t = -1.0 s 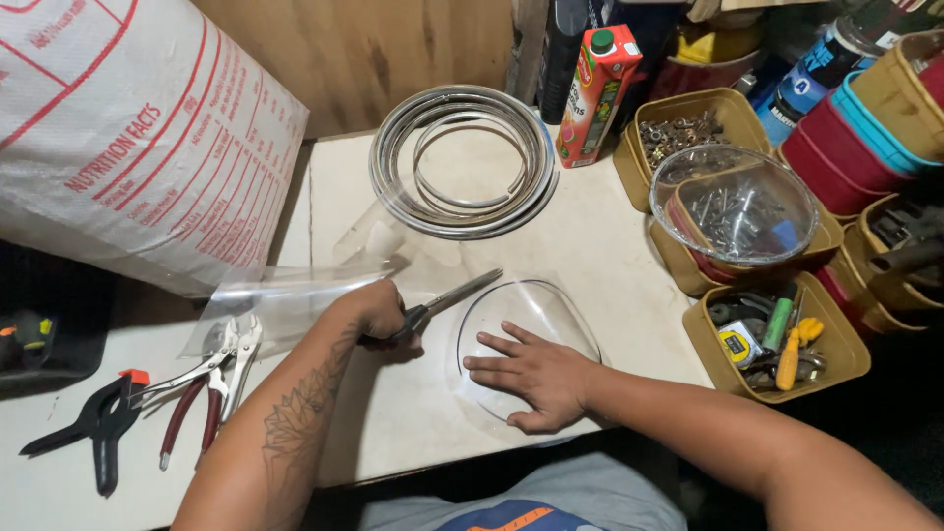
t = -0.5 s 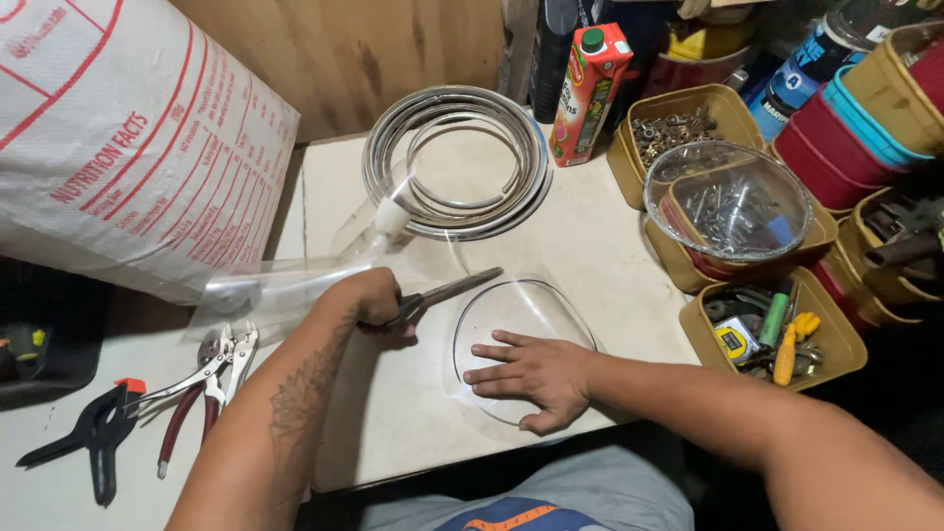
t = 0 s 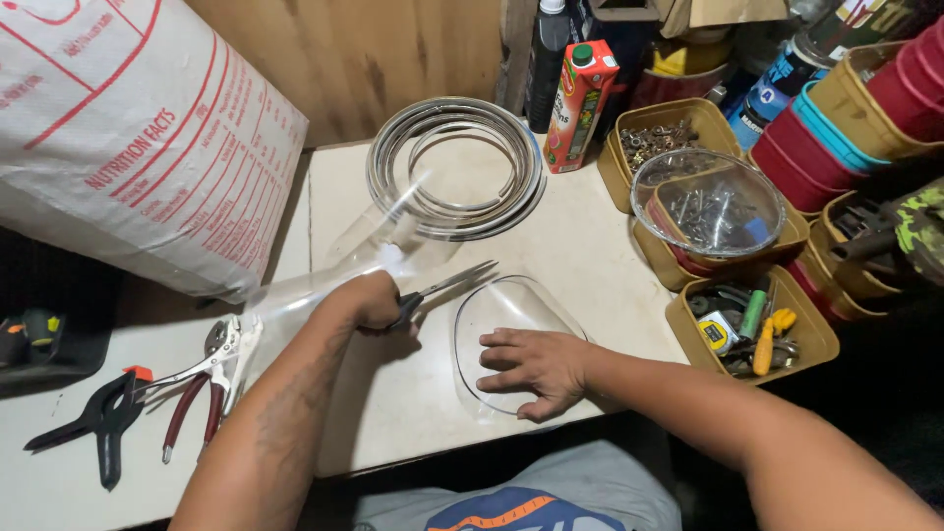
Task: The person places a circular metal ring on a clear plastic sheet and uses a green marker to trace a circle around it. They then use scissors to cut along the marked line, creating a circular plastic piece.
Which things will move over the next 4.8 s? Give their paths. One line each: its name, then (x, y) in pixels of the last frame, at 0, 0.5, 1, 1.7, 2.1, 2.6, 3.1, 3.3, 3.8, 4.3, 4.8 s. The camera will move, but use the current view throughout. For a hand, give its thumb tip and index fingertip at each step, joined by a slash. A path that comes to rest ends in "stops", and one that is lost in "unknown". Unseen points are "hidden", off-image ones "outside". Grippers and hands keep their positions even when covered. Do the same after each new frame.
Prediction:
black-handled scissors: (420, 296) (313, 358) (304, 323) (242, 153) (353, 292) (501, 335) (318, 354) (311, 354) (456, 413) (382, 460) (406, 437)
clear plastic piece with traced circle: (519, 345) (509, 354) (511, 359) (521, 360) (525, 362) (510, 369) (485, 351) (485, 348) (523, 377) (521, 381) (519, 388)
long curled clear plastic sheet: (332, 273) (387, 325) (376, 297) (297, 91) (373, 202) (374, 239) stops
left hand: (414, 337)/(391, 335) (362, 410)/(296, 379) (314, 375)/(288, 366) (321, 211)/(262, 219) (389, 335)/(361, 325) (531, 384)/(482, 349) (389, 372)/(370, 371) (384, 382)/(364, 376) (489, 458)/(481, 453) (401, 512)/(373, 523) (420, 482)/(386, 499)
right hand: (519, 417)/(481, 386) (495, 414)/(488, 390) (487, 433)/(490, 382) (536, 440)/(533, 420) (583, 417)/(582, 400) (548, 338)/(543, 339) (596, 321)/(561, 336) (590, 322)/(562, 339) (504, 365)/(534, 353) (473, 411)/(495, 347) (484, 435)/(482, 364)

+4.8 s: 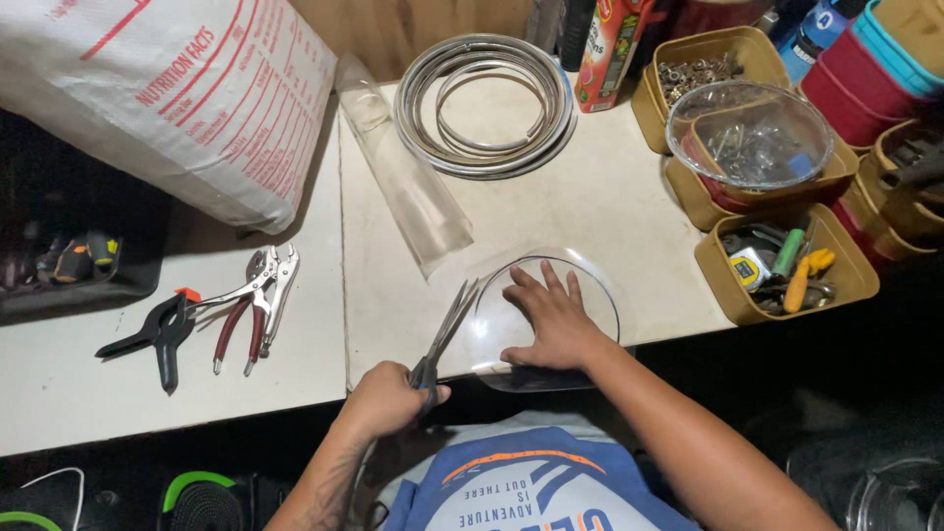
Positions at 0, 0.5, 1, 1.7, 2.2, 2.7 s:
black-handled scissors: (434, 354) (437, 352) (435, 344) (431, 329) (435, 317) (444, 301)
left hand: (447, 395)/(415, 408) (446, 392)/(423, 414) (441, 383)/(418, 393) (437, 374)/(409, 380) (419, 354)/(410, 359) (439, 338)/(413, 339)
right hand: (508, 360)/(507, 295) (509, 361)/(506, 292) (513, 362)/(506, 292) (517, 371)/(503, 303) (532, 379)/(503, 314) (544, 382)/(501, 321)

